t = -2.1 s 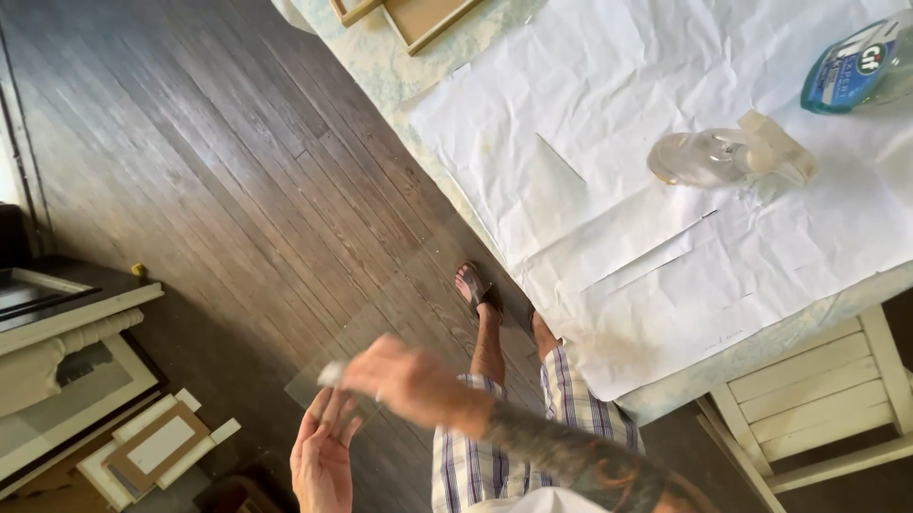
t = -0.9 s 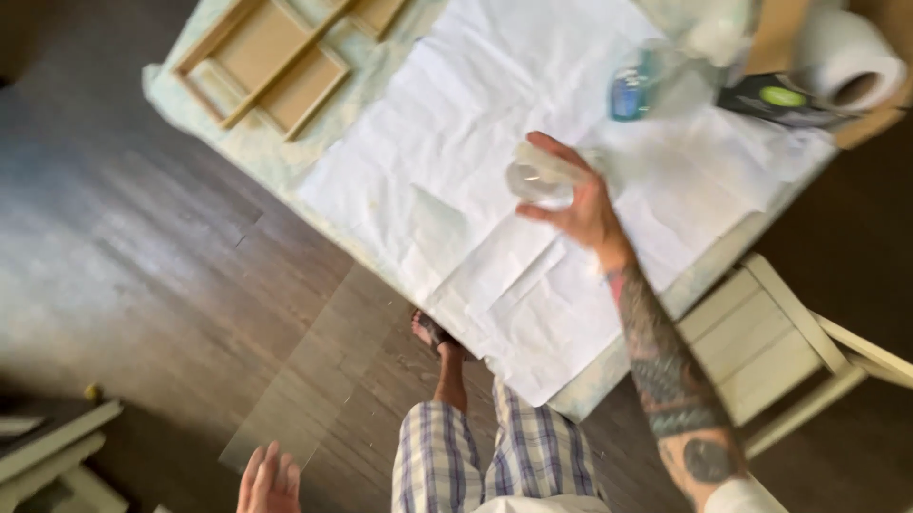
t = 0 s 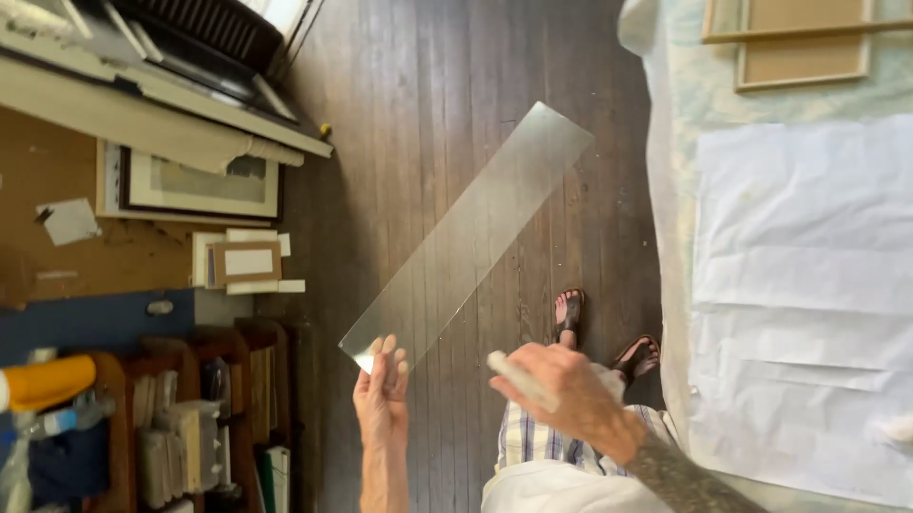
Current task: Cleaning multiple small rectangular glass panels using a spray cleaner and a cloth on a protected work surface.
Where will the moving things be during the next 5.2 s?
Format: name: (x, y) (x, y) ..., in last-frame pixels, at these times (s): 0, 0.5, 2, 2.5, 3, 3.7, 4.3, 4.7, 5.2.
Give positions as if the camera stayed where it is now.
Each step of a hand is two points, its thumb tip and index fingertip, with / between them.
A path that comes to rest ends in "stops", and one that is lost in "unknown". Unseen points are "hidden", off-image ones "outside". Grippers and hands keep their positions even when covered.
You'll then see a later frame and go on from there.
long clear glass panel: (465, 239) (432, 235) (415, 278) (474, 294) (534, 310) (587, 302) (600, 316) (618, 304) (601, 319)
clear spray bottle: (564, 385) (522, 400) (782, 291) outside outside stops
white crumpled paper wad: outside outside outside outside outside (802, 252) (800, 320) (786, 278) (453, 307)
left hand: (381, 357)/(381, 341) (376, 332)/(375, 322) (338, 378)/(342, 364) unknown
right hand: (498, 383)/(502, 360) (453, 401)/(485, 405) (770, 255)/(767, 239) outside outside (787, 266)/(790, 248) (791, 331)/(788, 321) (778, 289)/(782, 271) (479, 319)/(465, 303)

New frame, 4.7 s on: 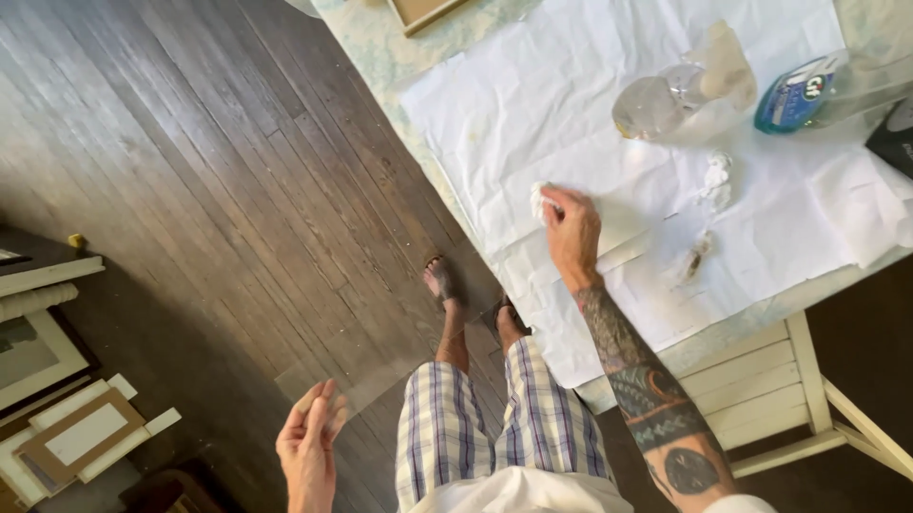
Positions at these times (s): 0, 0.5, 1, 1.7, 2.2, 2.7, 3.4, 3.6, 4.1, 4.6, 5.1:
long clear glass panel: (435, 296) (424, 324) (428, 322) (422, 322) (424, 324) (424, 319) (429, 307) (430, 308) (434, 308) (431, 314) (435, 302)
white crumpled paper wad: (542, 201) (248, 435) (424, 303) (450, 318) (537, 264) (367, 346) (519, 272) (561, 214) (581, 220) (567, 207) (578, 210)
left hand: (322, 402)/(323, 385) (328, 405)/(335, 393) (255, 436)/(328, 389) (227, 457)/(322, 391) (223, 460)/(323, 392) (232, 454)/(325, 396) (333, 405)/(327, 393) (337, 394)/(326, 391) (345, 384)/(332, 388) stops
right hand: (548, 207)/(542, 190) (296, 417)/(266, 414) (434, 307)/(431, 301) (455, 326)/(452, 316) (541, 260)/(537, 247) (382, 350)/(364, 361) (509, 270)/(509, 271) (558, 223)/(557, 206) (580, 233)/(574, 215) (569, 218)/(562, 203) (582, 220)/(573, 215)

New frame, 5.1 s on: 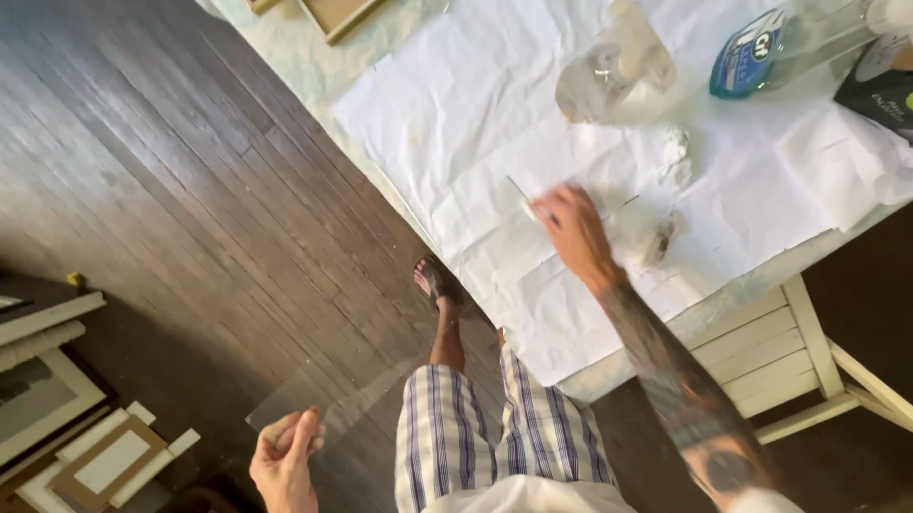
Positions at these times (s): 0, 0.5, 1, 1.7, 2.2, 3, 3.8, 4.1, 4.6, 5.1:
long clear glass panel: (402, 321) (396, 327) (396, 322) (377, 348) (385, 343) (405, 374) (159, 478) (256, 433) (339, 332) (359, 348)
clear spray bottle: (609, 76) (609, 76) (609, 76) (609, 76) (609, 76) (609, 76) (609, 76) (609, 76) (609, 76) (597, 92)
white crumpled paper wad: (534, 211) (535, 214) (509, 234) (486, 250) (458, 346) (493, 325) (335, 361) (390, 286) (569, 287) (569, 287)
left hand: (310, 416)/(303, 424) (305, 420)/(294, 422) (295, 422)/(297, 423) (198, 477)/(298, 432) (291, 449)/(294, 428) outside outside outside/(141, 475) (227, 474)/(236, 438) (248, 473)/(261, 433)
right hand: (544, 219)/(534, 214) (539, 220)/(531, 201) (507, 252)/(506, 238) (483, 259)/(480, 249) (464, 347)/(454, 326) (487, 283)/(457, 294) (341, 415)/(345, 414) (387, 322)/(376, 306) (562, 210)/(622, 160) (567, 51)/(569, 51)

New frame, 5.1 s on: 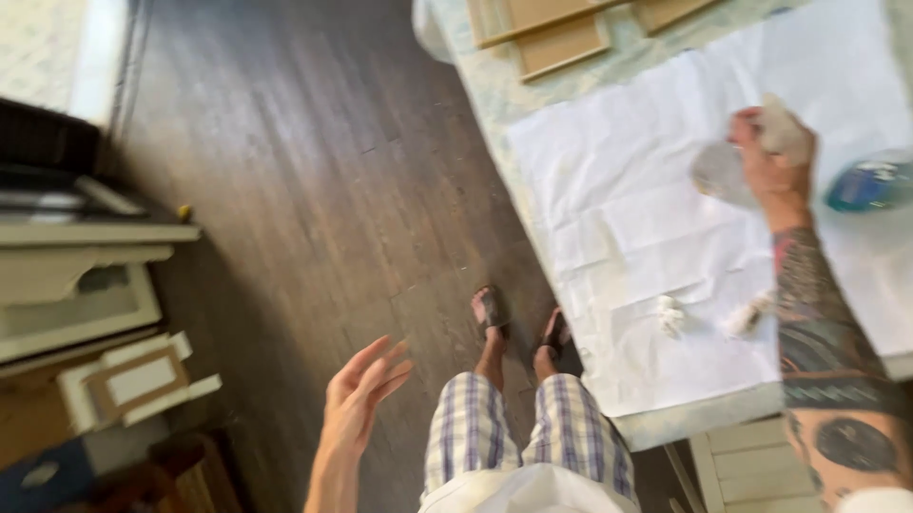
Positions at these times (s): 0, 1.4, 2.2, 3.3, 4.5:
long clear glass panel: (492, 299) (255, 298) (290, 271) (510, 274) (504, 283)
clear spray bottle: (745, 160) (482, 274) (410, 435) (739, 194) (739, 194)
white crumpled paper wad: (669, 315) (669, 315) (669, 315) (669, 315) (508, 273)
left hand: (382, 364)/(389, 342) (219, 452)/(220, 427) (251, 383)/(255, 358) (422, 354)/(421, 329) (405, 356)/(421, 341)
right hand: (737, 119)/(738, 121) (412, 246)/(411, 223) (360, 434)/(367, 428) (691, 293)/(699, 283) (527, 288)/(518, 275)

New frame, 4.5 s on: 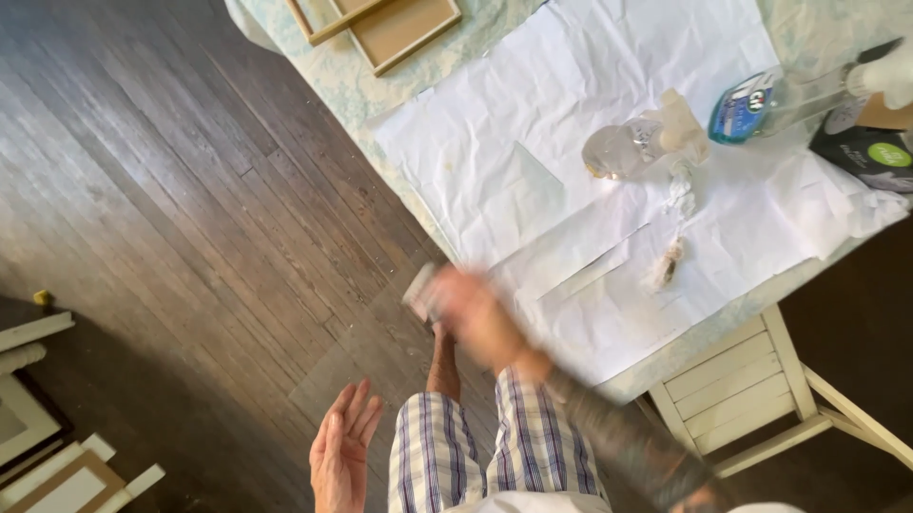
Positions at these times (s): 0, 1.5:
white crumpled paper wad: (424, 291) (526, 220)
left hand: (337, 410)/(354, 382) (292, 424)/(357, 378)
right hand: (451, 298)/(437, 288) (531, 227)/(519, 209)

